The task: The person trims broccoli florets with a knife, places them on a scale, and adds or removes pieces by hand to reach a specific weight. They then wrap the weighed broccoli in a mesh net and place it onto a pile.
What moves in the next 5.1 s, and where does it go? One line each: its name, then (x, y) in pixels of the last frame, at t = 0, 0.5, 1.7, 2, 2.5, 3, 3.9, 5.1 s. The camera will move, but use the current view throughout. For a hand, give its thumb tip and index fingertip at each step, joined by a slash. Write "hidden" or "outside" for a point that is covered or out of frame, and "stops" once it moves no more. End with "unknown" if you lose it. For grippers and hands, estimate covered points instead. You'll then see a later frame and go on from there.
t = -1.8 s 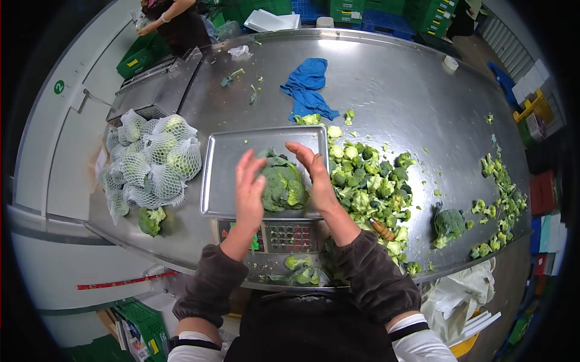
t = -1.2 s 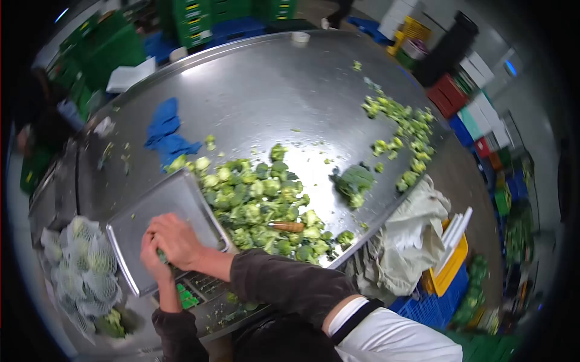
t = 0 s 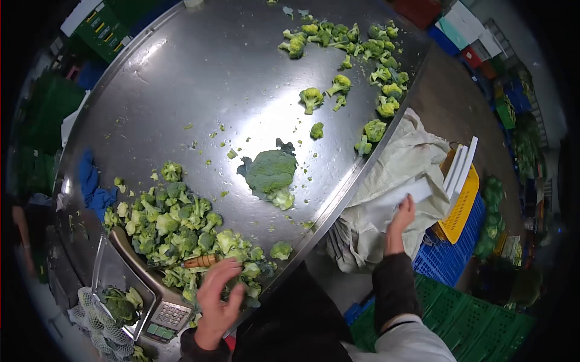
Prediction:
large leafy broccoli head: (121, 305) (121, 305) (121, 305) (121, 305) (121, 305) (166, 327) (87, 319) hidden
white foam mesh net: (399, 197) (220, 292) outside (144, 328) (139, 357) (155, 344) (81, 325) hidden
small broccoli head: (140, 353) (140, 353) (140, 353) (140, 353) (140, 353) (140, 353) (140, 353) (110, 306)
left hand: (241, 285)/(238, 271) (217, 284)/(213, 269) (178, 351)/(181, 340) (133, 331)/(131, 324) (110, 345)/(113, 333) (127, 339)/(125, 341) (92, 337)/(91, 326) (115, 312)/(97, 297)
right hand: (404, 198)/(408, 195) (248, 297)/(248, 268) (157, 341)/(162, 341) (136, 313)/(126, 310) (129, 345)/(132, 344) (150, 321)/(150, 321) (173, 314)/(175, 313) (199, 309)/(196, 303)

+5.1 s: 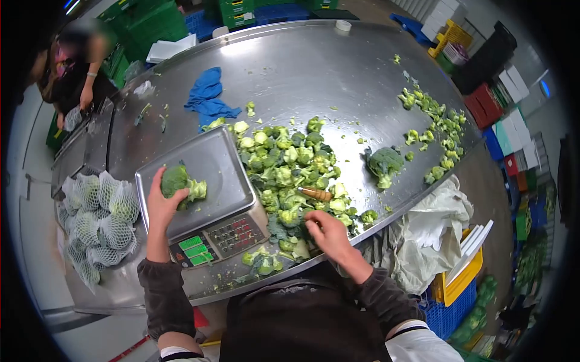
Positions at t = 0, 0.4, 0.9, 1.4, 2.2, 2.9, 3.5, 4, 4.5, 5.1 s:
small broccoli head: (181, 185) (181, 186) (180, 182) (241, 202) (189, 189) stops
curved knife with wooden handle: (304, 191) (304, 191) (299, 187) (306, 188) (355, 180) (357, 180) (355, 179) (302, 210) (303, 220) (312, 188)
broccoli floret with stalk: hidden hidden hidden hidden hidden (288, 221) (284, 216) (285, 219) (288, 225) (261, 224)
left hand: (183, 193)/(166, 169) (144, 186)/(124, 173) (182, 194)/(160, 162) (224, 200)/(236, 189) (190, 192)/(167, 179) (298, 236)/(285, 197) (279, 216)/(278, 200) (298, 227)/(279, 204) (300, 231)/(282, 211) (267, 227)/(259, 216)
right hand: (310, 223)/(309, 218) (334, 205)/(333, 197) (314, 195)/(312, 184) (313, 217)/(312, 202) (360, 191)/(364, 181) (295, 231)/(289, 200) (361, 194)/(362, 188) (319, 227)/(320, 220) (320, 231)/(318, 225) (321, 210)/(325, 188)

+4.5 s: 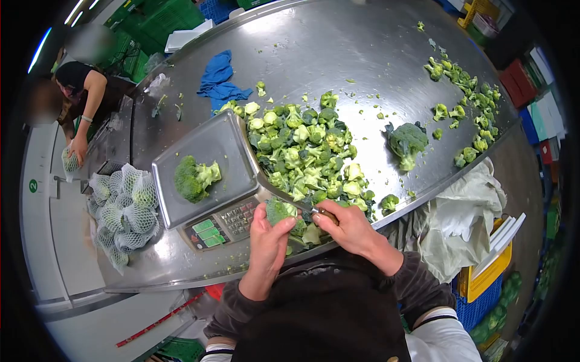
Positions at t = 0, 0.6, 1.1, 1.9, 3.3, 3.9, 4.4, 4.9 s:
curved knife with wooden handle: (304, 207) (320, 170) (325, 172) stops
broccoli floret with stalk: (281, 214) (258, 211) (224, 177) (196, 169) hidden hidden hidden hidden
left hand: (293, 221)/(277, 198) (262, 215)/(257, 202) (176, 192)/(159, 178) (180, 171)/(181, 162) (173, 171)/(183, 161) (195, 167)/(185, 148) (184, 147)/(171, 130) (348, 183)/(351, 165)
right hand: (317, 221)/(318, 213) (323, 196)/(328, 171) (221, 189)/(217, 156) (197, 174)/(188, 147) (168, 158)/(176, 161) (344, 148)/(327, 149) (458, 235)/(457, 234) (465, 219)/(469, 218)

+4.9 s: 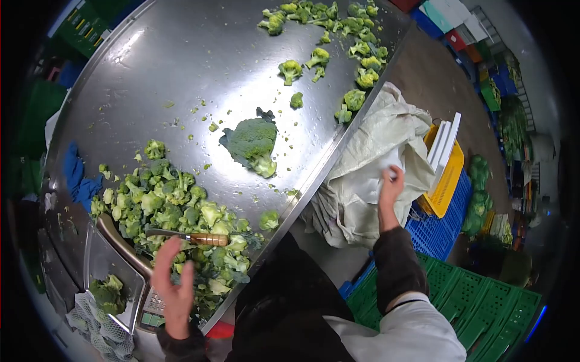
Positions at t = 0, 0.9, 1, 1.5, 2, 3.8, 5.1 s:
small broccoli head: (108, 295) (108, 295) (108, 295) (108, 295) (108, 295) (95, 313) hidden
white foam mesh net: (388, 170) (199, 319) (191, 333) (153, 321) (151, 321) (94, 309) hidden
left hand: (187, 265)/(178, 246) (152, 297)/(142, 278) (151, 311)/(143, 301) (152, 340)/(145, 338) (155, 320)/(155, 312) (88, 317)/(92, 312) (136, 357)/(134, 351)
right hand: (384, 172)/(389, 167) (142, 296)/(139, 290) (135, 305)/(130, 300) (132, 308)/(132, 305) (120, 311)/(124, 312) (224, 187)/(229, 166) (195, 249)/(185, 237)

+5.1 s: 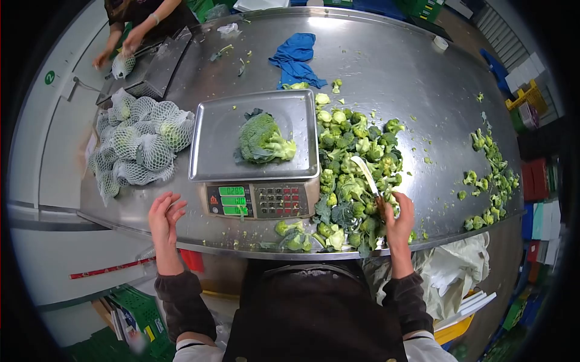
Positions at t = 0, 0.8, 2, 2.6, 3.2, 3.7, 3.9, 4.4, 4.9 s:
curved knife with wooden handle: (375, 190) (433, 196) stops
light green broccoli floret: hidden hidden hidden hidden (391, 139) (345, 142) (307, 149) (306, 142) (306, 137)
left hand: (167, 198)/(170, 192) (261, 204)/(263, 202) (372, 233)/(376, 213) (338, 215)/(339, 204) (347, 219)/(348, 209) (330, 226)/(330, 216) (319, 230)/(319, 220) (273, 227)/(273, 218) (215, 143)/(206, 133)
right hand: (387, 204)/(394, 192) (429, 212)/(435, 206) (403, 199)/(402, 191) (398, 131)/(404, 117) (397, 141)/(396, 130) (355, 146)/(346, 139) (320, 147)/(316, 132) (338, 142)/(338, 124) (300, 135)/(315, 128)

